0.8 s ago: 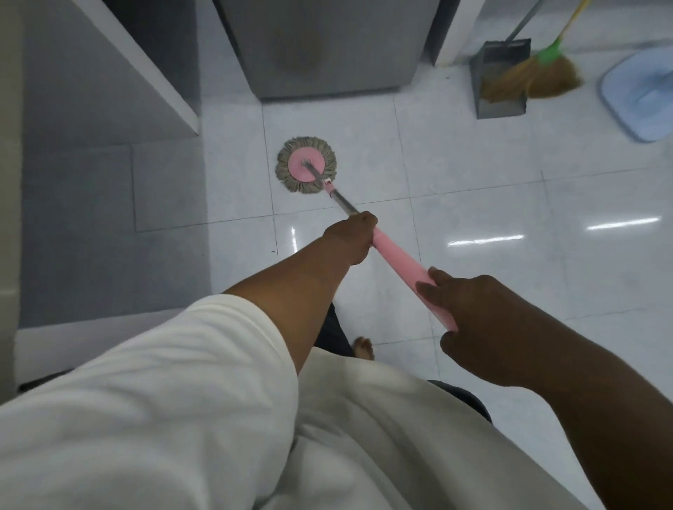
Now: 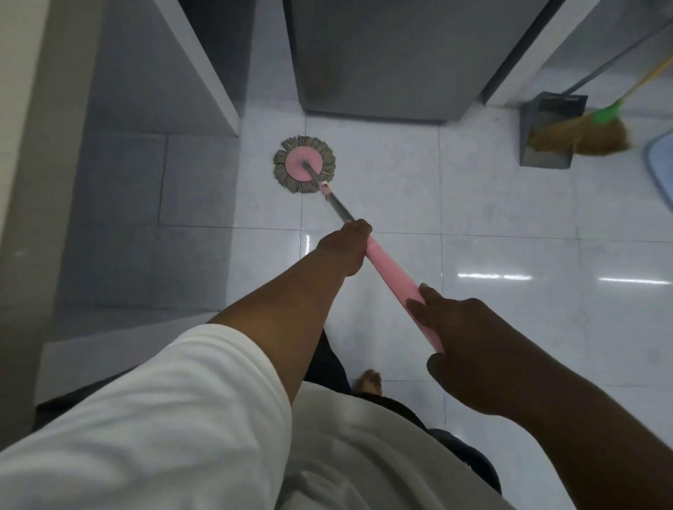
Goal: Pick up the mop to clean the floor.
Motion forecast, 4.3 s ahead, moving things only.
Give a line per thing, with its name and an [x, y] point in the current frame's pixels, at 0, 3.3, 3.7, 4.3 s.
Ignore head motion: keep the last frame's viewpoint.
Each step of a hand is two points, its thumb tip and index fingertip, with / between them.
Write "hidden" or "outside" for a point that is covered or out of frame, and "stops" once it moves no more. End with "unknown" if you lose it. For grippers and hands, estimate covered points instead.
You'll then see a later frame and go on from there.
pink spin mop: [350, 222] outside outside outside
right hand: [424, 347]/[399, 293] outside outside [232, 19]/outside

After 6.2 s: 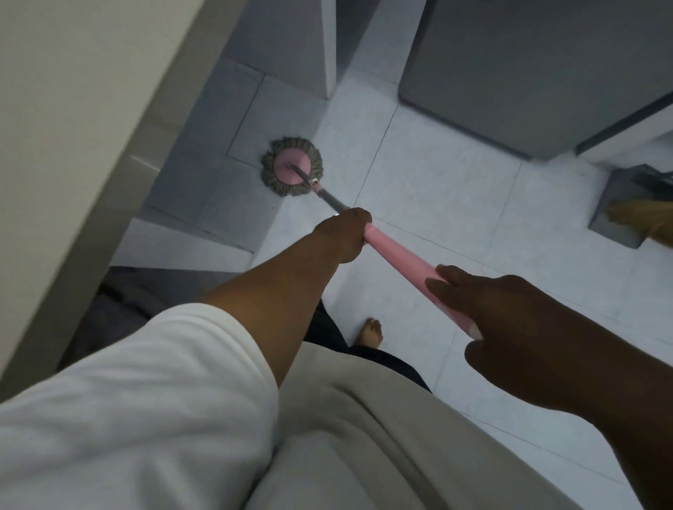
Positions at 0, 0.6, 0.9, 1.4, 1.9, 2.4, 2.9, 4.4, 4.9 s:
pink spin mop: [346, 211] [293, 129] [276, 104] [377, 183] [399, 219] [319, 202] [466, 262] [528, 351] [657, 351]
left hand: [360, 238]/[362, 228] [311, 162]/[312, 152] [291, 136]/[291, 129] [382, 207]/[379, 191] [403, 237]/[398, 220] [329, 225]/[322, 210] [454, 273]/[447, 253] [510, 339]/[497, 321] outside
right hand: [459, 328]/[413, 267] [381, 195]/[352, 160] [353, 160]/[336, 138] [523, 244]/[476, 214] [579, 270]/[515, 236] [443, 245]/[411, 227] [658, 323]/[598, 295] outside unknown

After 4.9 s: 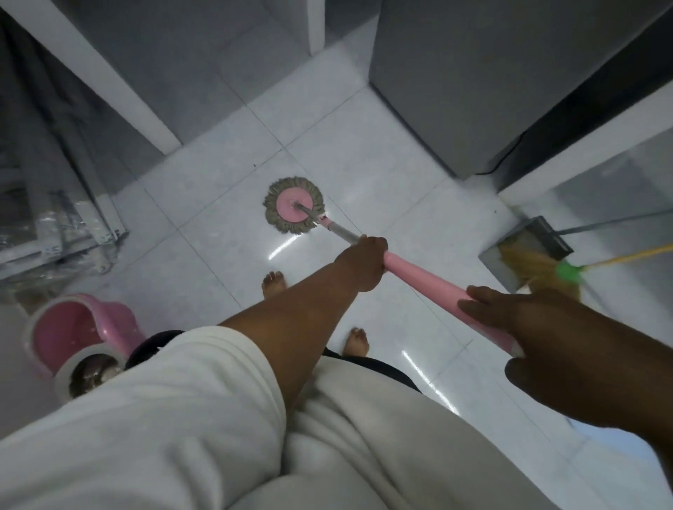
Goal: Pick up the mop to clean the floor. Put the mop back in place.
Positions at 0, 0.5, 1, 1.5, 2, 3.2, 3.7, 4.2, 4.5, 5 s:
pink spin mop: [356, 241] [367, 230] [288, 88] [265, 21] [282, 8] outside outside outside outside outside
left hand: [381, 263]/[377, 252] [393, 252]/[390, 239] [325, 133]/[322, 128] [300, 60]/[301, 60] [309, 39]/[305, 42] outside outside outside outside outside

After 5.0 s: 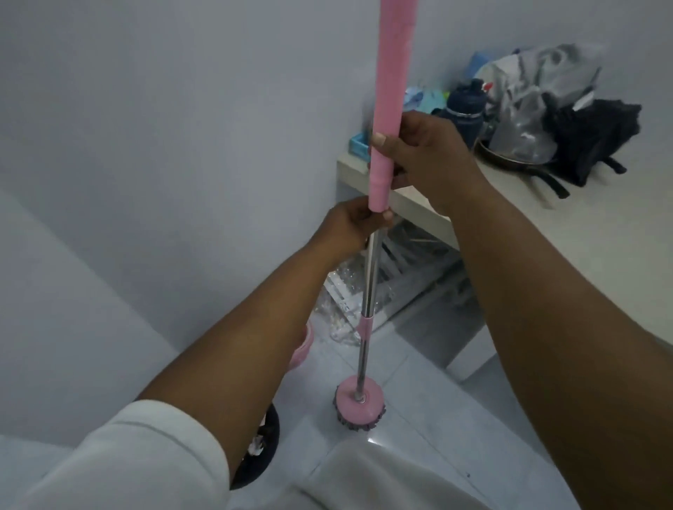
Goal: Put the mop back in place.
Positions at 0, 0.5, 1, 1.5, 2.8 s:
pink spin mop: [375, 231] [280, 146] [176, 148] [134, 190] [102, 210]
left hand: [389, 213]/[389, 209] [281, 123]/[276, 124] [174, 129]/[171, 129] [138, 180]/[130, 178] [96, 202]/[89, 208]
right hand: [375, 137]/[376, 131] [246, 26]/[243, 32] [110, 41]/[108, 48] [76, 123]/[72, 124] [56, 166]/[69, 170]

